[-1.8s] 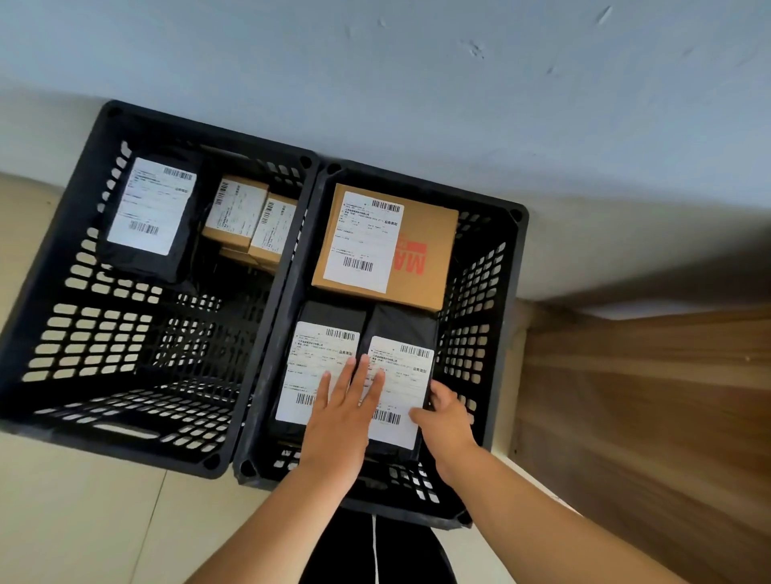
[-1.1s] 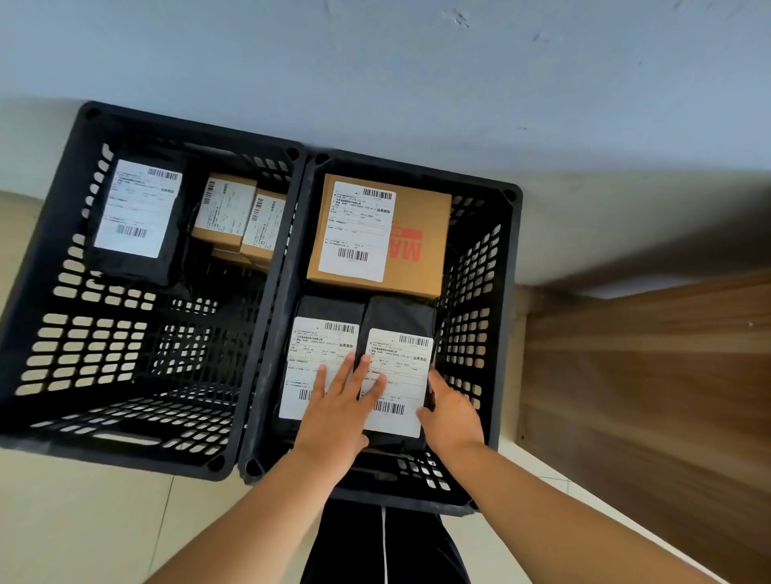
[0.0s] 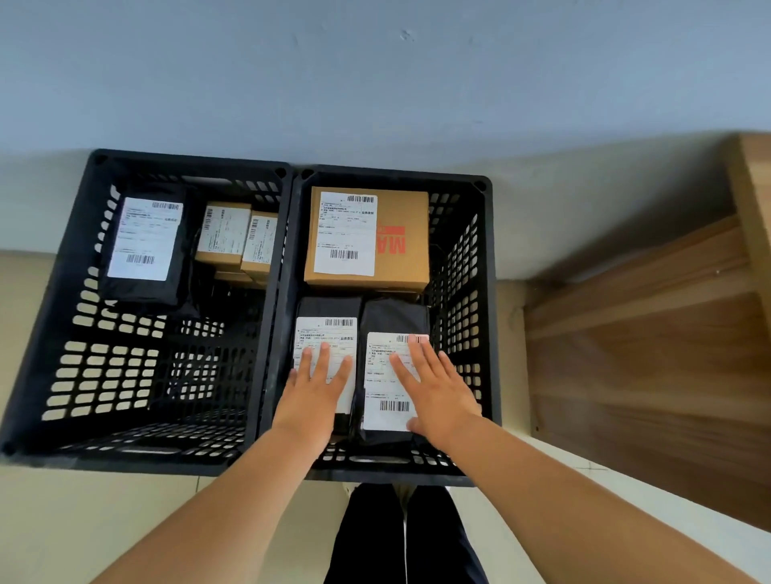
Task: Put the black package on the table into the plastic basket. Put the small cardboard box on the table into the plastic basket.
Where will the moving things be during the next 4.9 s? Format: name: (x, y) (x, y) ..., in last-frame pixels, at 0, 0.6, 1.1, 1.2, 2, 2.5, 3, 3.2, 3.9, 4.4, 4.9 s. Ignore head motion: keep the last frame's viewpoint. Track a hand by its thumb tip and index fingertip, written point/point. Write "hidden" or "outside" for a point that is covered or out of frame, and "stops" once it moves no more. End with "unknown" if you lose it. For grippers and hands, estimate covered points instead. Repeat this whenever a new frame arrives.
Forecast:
left hand: (323, 409)/(344, 344) (331, 402)/(350, 343) (530, 397)/(536, 320) (654, 423)/(663, 335) outside outside outside outside outside unknown
right hand: (408, 413)/(397, 343) (419, 397)/(397, 335) (614, 393)/(632, 318) (722, 427)/(762, 345) outside outside outside outside outside unknown

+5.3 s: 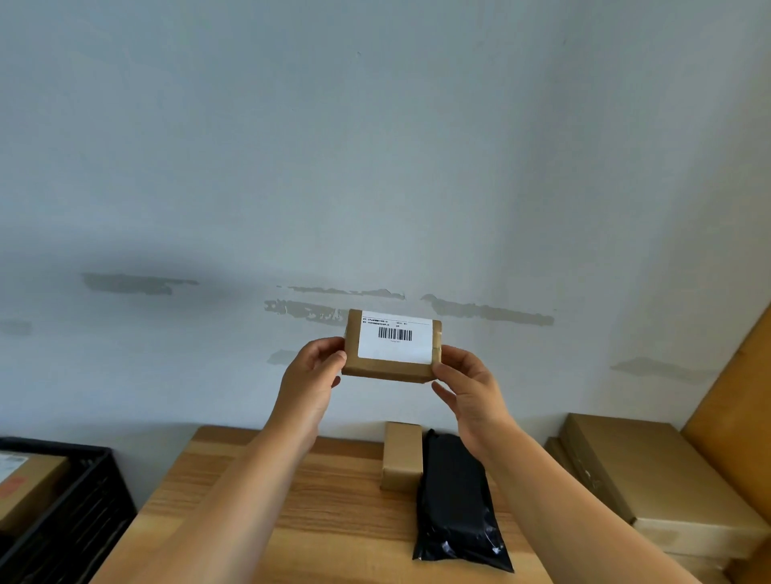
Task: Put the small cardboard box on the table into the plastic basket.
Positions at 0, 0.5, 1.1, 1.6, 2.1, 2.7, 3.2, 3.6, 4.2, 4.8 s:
small cardboard box: (392, 346) (402, 353) (419, 353) (348, 399) (16, 563) outside outside outside outside outside
left hand: (340, 355)/(347, 338) (338, 355)/(353, 354) (376, 366)/(373, 357) (302, 434)/(297, 421) outside outside outside outside outside outside
right hand: (431, 369)/(434, 353) (455, 355)/(460, 368) (468, 378)/(470, 367) (392, 414)/(387, 390) (92, 556)/(83, 512) outside outside outside outside outside

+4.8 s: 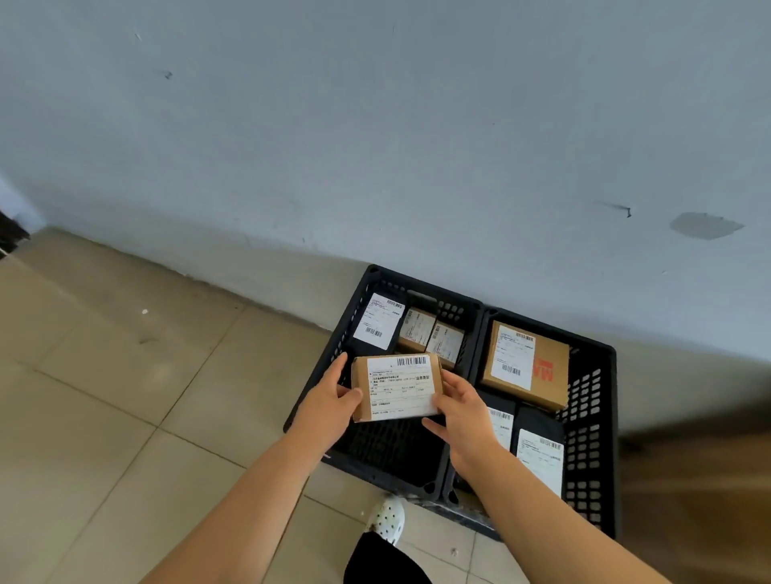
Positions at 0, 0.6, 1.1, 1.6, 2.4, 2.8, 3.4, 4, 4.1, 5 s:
small cardboard box: (398, 387) (407, 351) (416, 337) (417, 321) (415, 321) (418, 322) (418, 322) (418, 322) (418, 322) hidden
left hand: (359, 383)/(345, 345) (384, 343)/(381, 332) (394, 343)/(393, 340) (400, 325)/(395, 322) (386, 351)/(381, 304) (390, 340)/(385, 302) (421, 313)/(423, 285) (599, 376)/(600, 365) (648, 420)/(647, 406) outside
right hand: (432, 395)/(430, 371) (426, 340)/(438, 324) (424, 327)/(441, 312) (409, 335)/(434, 308) (409, 333)/(420, 308) (414, 332)/(423, 301) (461, 331)/(473, 311) (619, 436)/(617, 415) (670, 488)/(666, 461) outside

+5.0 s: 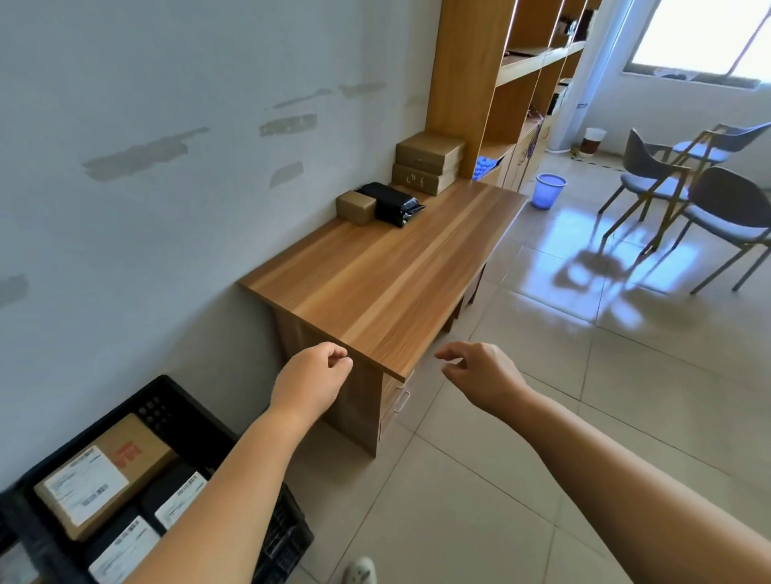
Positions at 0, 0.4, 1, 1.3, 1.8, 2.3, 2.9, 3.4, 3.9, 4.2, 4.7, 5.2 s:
small cardboard box: (355, 207) (355, 207) (355, 207) (355, 207) (355, 207) (353, 203) (355, 209) (351, 140) (369, 82) (374, 84) (383, 79) (382, 79)
left hand: (349, 348)/(348, 343) (409, 265)/(410, 267) (446, 216)/(447, 217) (447, 209)/(448, 209) (396, 196)/(397, 196) (363, 202)/(350, 205) (362, 195)/(359, 194) (368, 137)/(352, 123) (381, 81)/(383, 71) (387, 63)/(385, 73) (413, 64)/(400, 57) (404, 63)/(390, 55)
right hand: (448, 361)/(436, 352) (481, 275)/(471, 273) (495, 216)/(487, 216) (491, 201)/(482, 202) (424, 188)/(416, 191) (373, 190)/(365, 188) (373, 191)/(367, 193) (382, 120)/(373, 114) (404, 61)/(398, 61) (406, 61)/(405, 66) (410, 58)/(412, 66) (417, 62)/(406, 69)

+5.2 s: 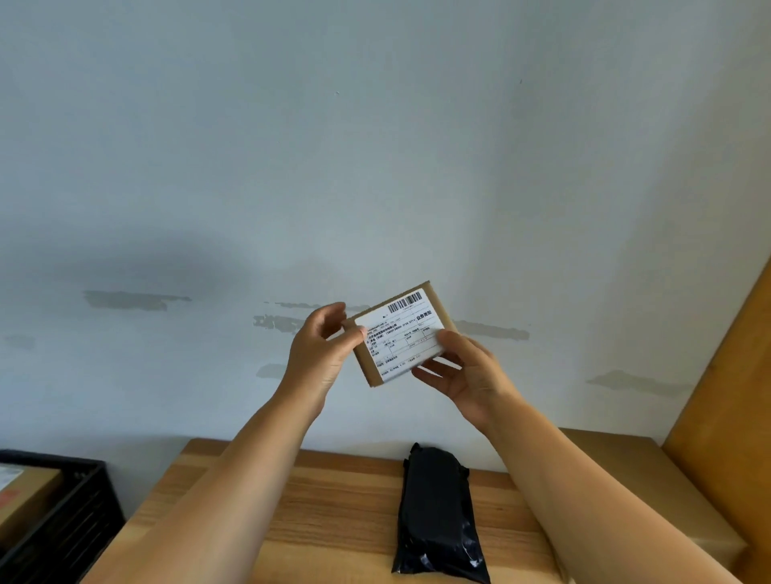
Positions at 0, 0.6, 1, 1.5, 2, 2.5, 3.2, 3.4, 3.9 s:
small cardboard box: (400, 334) (393, 357) (287, 406) outside outside outside outside outside outside
left hand: (364, 331)/(351, 308) (358, 366)/(361, 351) (222, 423)/(227, 406) outside outside outside outside outside outside
right hand: (433, 339)/(428, 338) (420, 382)/(413, 377) (303, 437)/(294, 433) outside outside outside outside outside outside

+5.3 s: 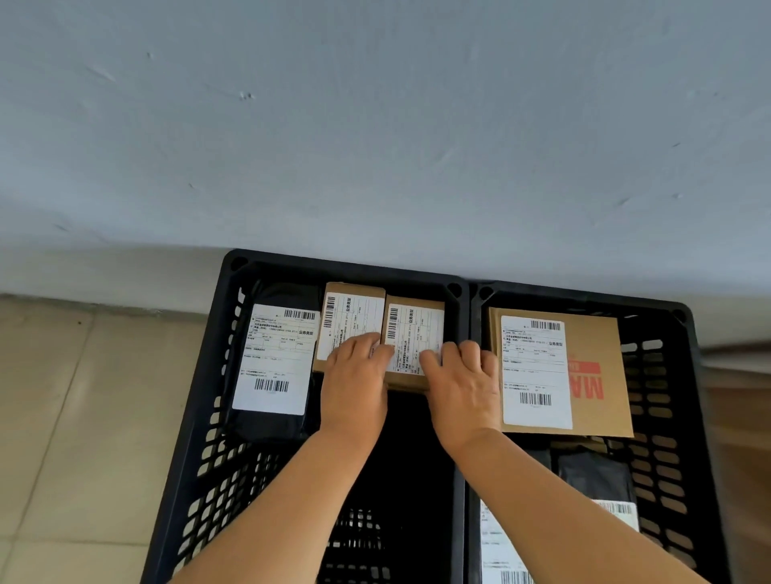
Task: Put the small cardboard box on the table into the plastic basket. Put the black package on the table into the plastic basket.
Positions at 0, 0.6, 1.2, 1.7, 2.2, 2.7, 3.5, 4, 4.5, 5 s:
left hand: (374, 380)/(389, 346) (394, 389)/(411, 342) outside unknown
right hand: (450, 413)/(437, 376) (491, 421)/(486, 356) outside unknown

